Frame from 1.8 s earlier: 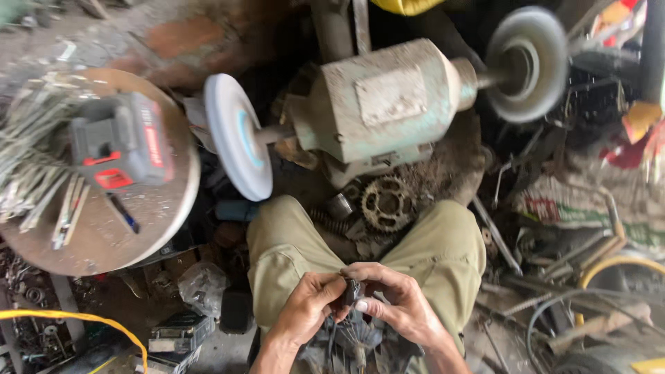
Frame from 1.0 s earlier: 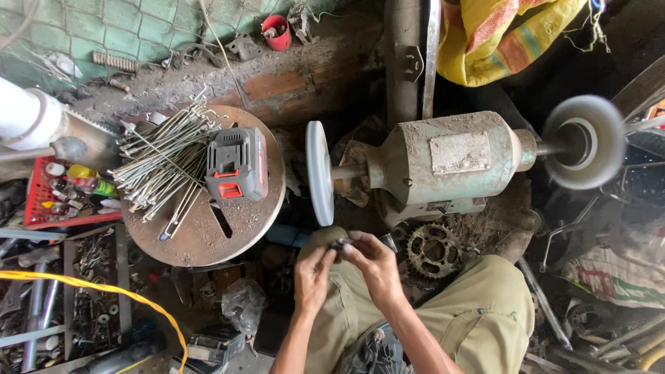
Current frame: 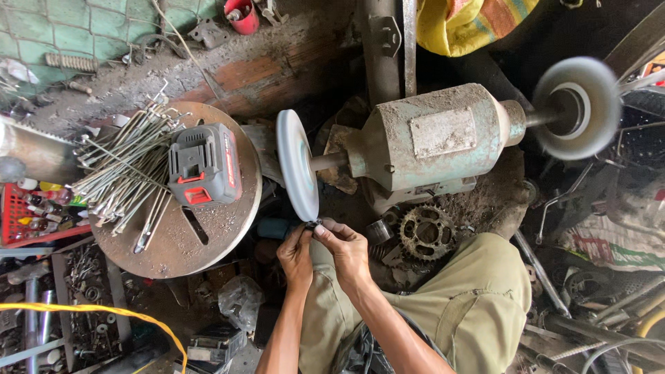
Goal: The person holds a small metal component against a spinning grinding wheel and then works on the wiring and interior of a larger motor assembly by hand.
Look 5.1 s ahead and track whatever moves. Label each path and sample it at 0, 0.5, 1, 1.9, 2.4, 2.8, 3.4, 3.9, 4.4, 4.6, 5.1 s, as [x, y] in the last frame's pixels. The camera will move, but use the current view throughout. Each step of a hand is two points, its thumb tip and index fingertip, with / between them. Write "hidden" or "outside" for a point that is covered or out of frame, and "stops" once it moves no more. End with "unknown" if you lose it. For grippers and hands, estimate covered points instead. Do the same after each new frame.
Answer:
small black socket component: [312, 224] [312, 223] [312, 224] [313, 225] [355, 265] [426, 326] [430, 339] [425, 342] [419, 349] stops
dark gray housing assembly with wiring: [370, 353] [370, 353] [370, 353] [370, 353] [370, 353] [370, 353] [370, 353] [421, 364] [421, 364] [417, 364] [415, 363]
left hand: [309, 230]/[312, 226] [310, 229]/[313, 226] [310, 229]/[313, 226] [311, 231]/[314, 226] [350, 277]/[349, 263] [416, 342]/[408, 321] [385, 310]/[391, 304] [424, 350]/[420, 323] [422, 361]/[425, 341] [419, 359]/[420, 337] [421, 356]/[423, 338]
right hand: [316, 227]/[321, 223] [315, 226]/[321, 222] [316, 226]/[322, 222] [317, 226]/[323, 222] [358, 272]/[354, 256] [439, 333]/[433, 317] [444, 341]/[433, 329] [434, 346]/[438, 336] [454, 358]/[446, 338] [443, 372]/[440, 344] [428, 367]/[431, 348]

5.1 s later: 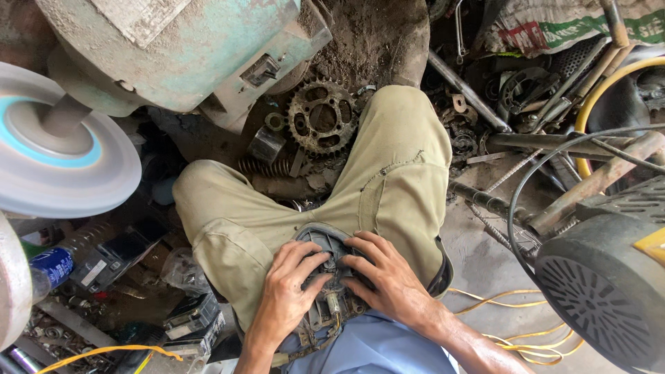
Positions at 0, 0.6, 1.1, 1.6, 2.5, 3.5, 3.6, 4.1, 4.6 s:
small black socket component: [328, 266] [331, 265] [327, 265] [325, 263] [324, 265] [329, 265] [329, 266] [312, 269] [312, 270]
left hand: [331, 274]/[328, 256] [332, 275]/[329, 255] [323, 281]/[326, 253] [325, 284]/[324, 246] [317, 286]/[314, 253] [320, 280]/[327, 258] [317, 281]/[326, 259] [310, 295]/[303, 243] [298, 299]/[294, 253]
right hand: [341, 281]/[341, 261] [340, 279]/[341, 260] [340, 280]/[339, 258] [336, 276]/[328, 256] [339, 282]/[328, 260] [340, 282]/[336, 262] [340, 280]/[336, 262] [337, 282]/[330, 263] [338, 282]/[329, 263]

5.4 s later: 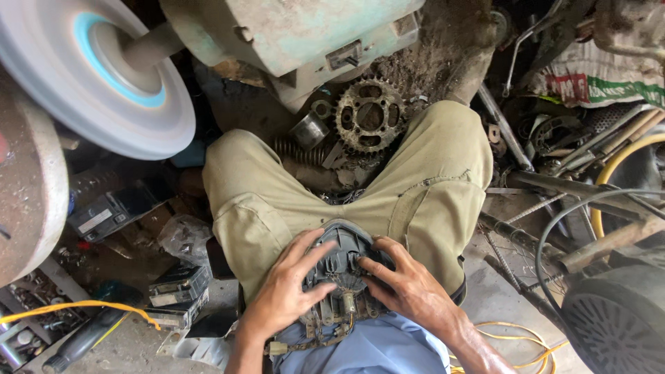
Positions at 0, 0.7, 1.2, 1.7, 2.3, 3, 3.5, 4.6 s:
small black socket component: [345, 262] [358, 265] [361, 262] [360, 261] [277, 225] [222, 182] [201, 154] [197, 150]
dark gray housing assembly with wiring: [342, 283] [349, 280] [353, 282] [354, 281] [320, 284] stops
left hand: [337, 288]/[332, 239] [356, 273]/[361, 255] [357, 271]/[366, 251] [359, 272]/[363, 254] [269, 239]/[284, 219] [222, 187]/[226, 176] [203, 158]/[205, 153] [201, 160]/[207, 158]
right hand: [367, 281]/[362, 259] [372, 285]/[380, 261] [375, 283]/[382, 257] [377, 284]/[382, 256] [283, 232]/[286, 208] [218, 206]/[217, 178] [200, 161]/[208, 146] [194, 161]/[204, 147]

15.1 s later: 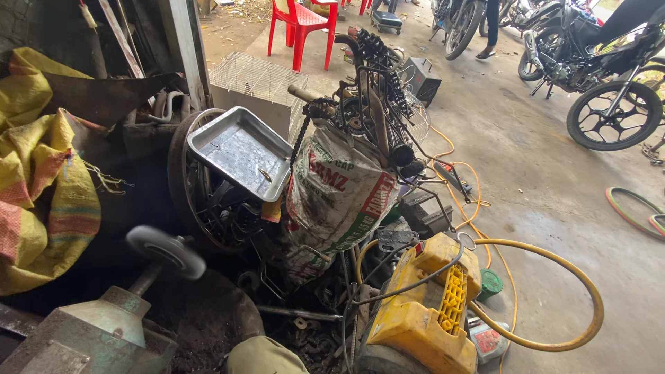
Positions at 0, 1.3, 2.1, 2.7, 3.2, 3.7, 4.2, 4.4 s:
dark gray housing assembly with wiring: hidden [331, 347] [325, 331] [325, 326] [325, 326] [324, 327] [318, 331] [319, 331]

